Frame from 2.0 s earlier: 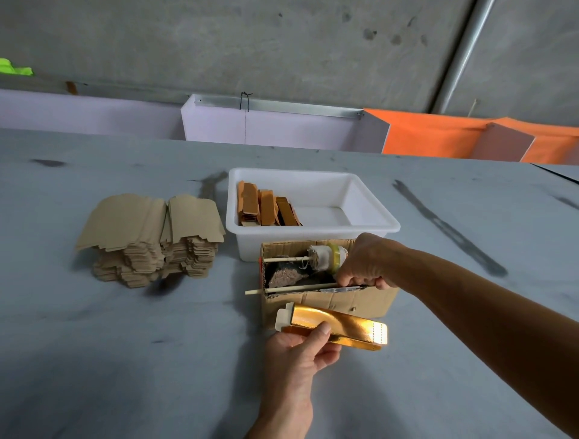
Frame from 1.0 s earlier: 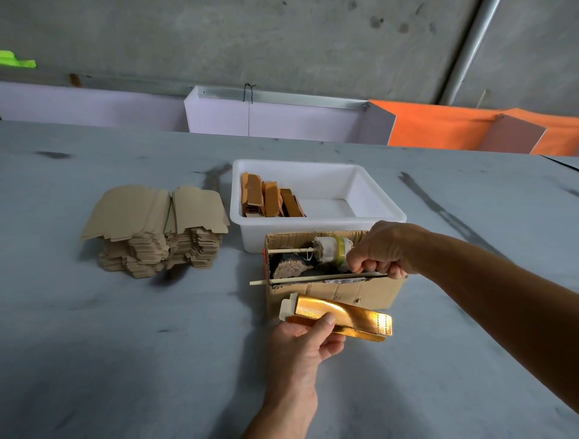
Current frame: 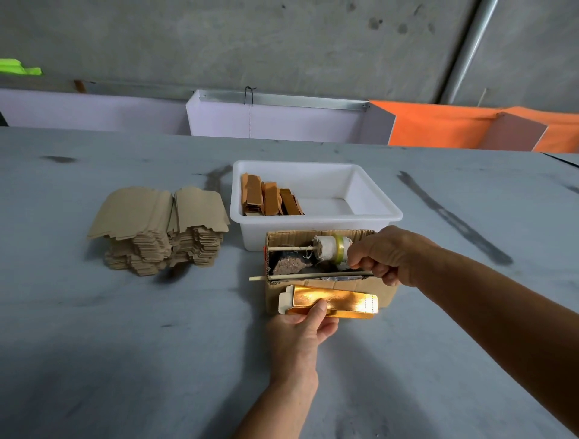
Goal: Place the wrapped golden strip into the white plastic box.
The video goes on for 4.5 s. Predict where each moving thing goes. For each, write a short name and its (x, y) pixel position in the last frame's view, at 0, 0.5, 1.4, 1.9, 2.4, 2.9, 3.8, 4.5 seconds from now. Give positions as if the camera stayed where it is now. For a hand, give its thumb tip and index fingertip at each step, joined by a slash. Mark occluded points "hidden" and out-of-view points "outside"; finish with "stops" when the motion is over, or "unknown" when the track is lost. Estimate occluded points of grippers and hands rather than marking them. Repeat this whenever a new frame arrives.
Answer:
right hand: (355, 271)/(366, 263) (353, 273)/(364, 266) (353, 290)/(370, 288) (350, 299)/(373, 307) (352, 299)/(370, 312) (350, 295)/(366, 310) (346, 297)/(352, 312) (346, 293)/(349, 305)

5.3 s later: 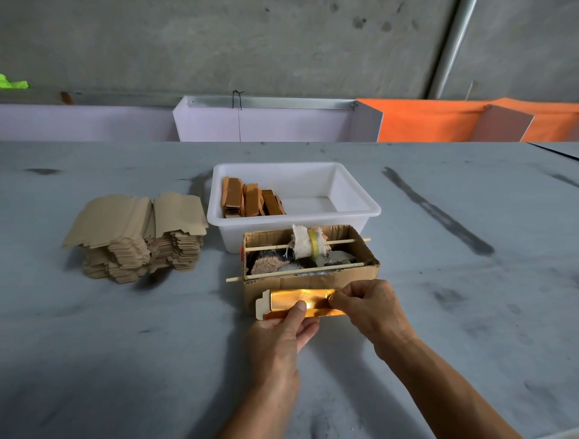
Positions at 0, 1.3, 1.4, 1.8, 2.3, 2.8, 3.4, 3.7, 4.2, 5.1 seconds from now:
left hand: (303, 305)/(305, 311) (309, 312)/(311, 317) (309, 313)/(309, 317) (308, 311)/(311, 317) (313, 314)/(311, 322) (313, 314)/(306, 316) (307, 309)/(300, 309) (306, 308)/(294, 304) (303, 306)/(293, 300) (308, 301)/(295, 307)
right hand: (330, 293)/(330, 305) (318, 333)/(323, 344) (318, 335)/(322, 344) (318, 340)/(330, 348) (316, 341)/(329, 346) (314, 347)/(332, 352) (306, 342)/(317, 347) (306, 343)/(317, 347) (309, 335)/(320, 351) (311, 315)/(318, 335)

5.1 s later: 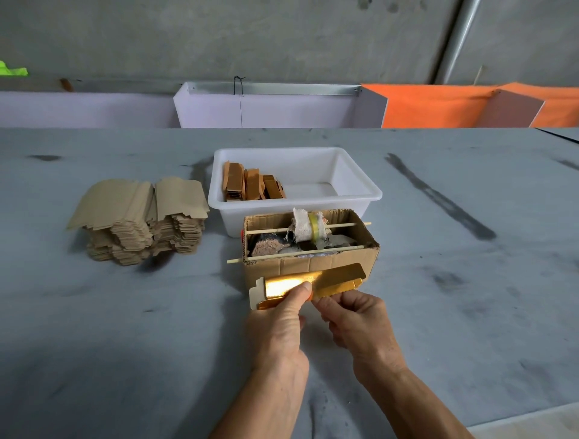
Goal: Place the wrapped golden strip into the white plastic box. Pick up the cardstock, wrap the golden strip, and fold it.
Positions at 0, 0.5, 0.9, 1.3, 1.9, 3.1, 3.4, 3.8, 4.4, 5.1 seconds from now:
folded gold cardstock sleeve: (308, 284) (312, 285) (322, 285) (324, 283) (325, 285) (306, 276) (295, 246) (276, 193) (263, 163) (256, 176)
left hand: (308, 282)/(295, 287) (311, 282)/(300, 289) (316, 284)/(312, 294) (319, 290)/(313, 293) (292, 282)/(304, 290) (264, 274)/(264, 272) (247, 253)/(244, 253) (244, 219)/(245, 219) (224, 174)/(223, 165) (173, 207)/(174, 195)
right hand: (311, 295)/(317, 313) (321, 297)/(312, 291) (319, 286)/(318, 290) (319, 291)/(323, 294) (324, 287)/(327, 293) (331, 278)/(337, 285) (319, 241)/(321, 249) (273, 202)/(272, 209) (268, 160)/(267, 158) (207, 184)/(211, 173)

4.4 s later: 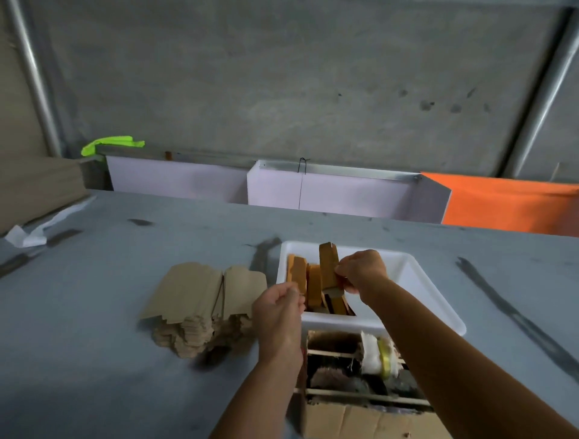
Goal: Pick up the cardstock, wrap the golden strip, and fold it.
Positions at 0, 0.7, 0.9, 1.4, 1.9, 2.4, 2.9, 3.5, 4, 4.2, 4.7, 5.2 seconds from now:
folded gold cardstock sleeve: (330, 269) (320, 277) stops
gold and tan cardstock blank: (244, 290) (244, 290) (244, 290) (246, 288) (244, 294) (284, 332) outside outside outside outside outside outside
left hand: (296, 287)/(297, 281) (241, 311)/(246, 302) (223, 321)/(229, 313) (210, 324)/(214, 316) (198, 331)/(202, 324) (244, 308)/(241, 313) (331, 426)/outside outside outside outside outside outside
right hand: (337, 268)/(337, 267) (274, 287)/(279, 273) (234, 324)/(237, 284) (238, 312)/(238, 307) (260, 275)/(256, 279) (320, 323)/(320, 340) outside outside outside outside outside outside

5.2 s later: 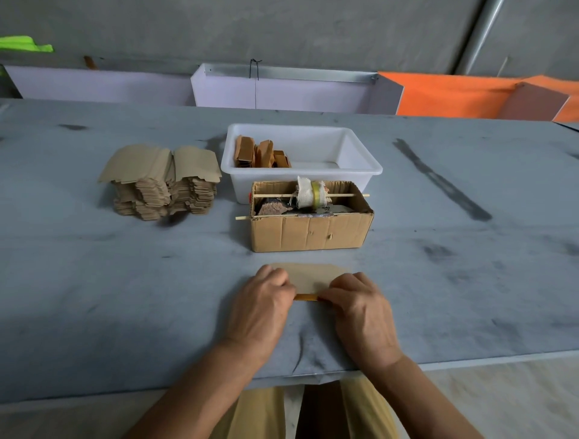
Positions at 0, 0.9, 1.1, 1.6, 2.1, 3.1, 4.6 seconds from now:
gold and tan cardstock blank: (308, 281) (307, 277) (307, 275) (306, 285) (305, 287) (308, 288) (306, 270)
left hand: (286, 295)/(287, 310) (283, 261)/(274, 257) (293, 256)/(285, 246) (290, 255)/(295, 246) (292, 257)/(298, 256) (292, 265)/(303, 257) (289, 276)/(278, 276)
right hand: (338, 297)/(326, 301) (325, 269)/(327, 252) (323, 270)/(328, 257) (326, 267)/(321, 262) (317, 262)/(310, 260) (318, 278)/(305, 270) (336, 264)/(337, 267)

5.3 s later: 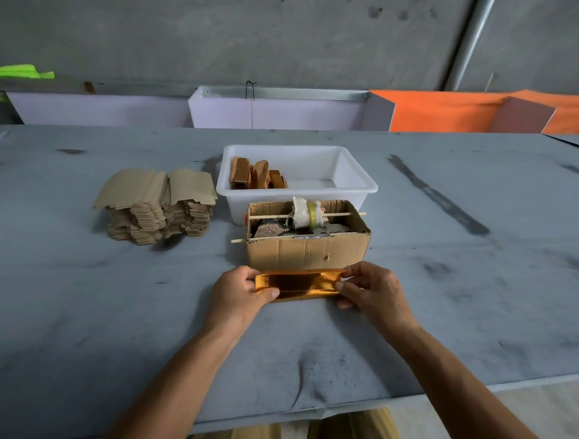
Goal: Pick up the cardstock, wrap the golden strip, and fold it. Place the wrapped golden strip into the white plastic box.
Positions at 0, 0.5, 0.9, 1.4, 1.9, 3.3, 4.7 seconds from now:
gold and tan cardstock blank: (302, 285) (309, 275) (305, 274) (307, 268) (304, 276) (312, 274) (319, 290)
left hand: (277, 289)/(267, 278) (279, 276)/(272, 288) (288, 284)/(283, 282) (285, 272)/(282, 276) (284, 280)/(265, 266) (283, 276)/(287, 272) (302, 302)/(302, 291)
right hand: (335, 284)/(337, 278) (345, 274)/(348, 276) (341, 281)/(345, 278) (333, 280)/(332, 285) (328, 286)/(338, 270) (344, 281)/(351, 273) (339, 303)/(343, 290)

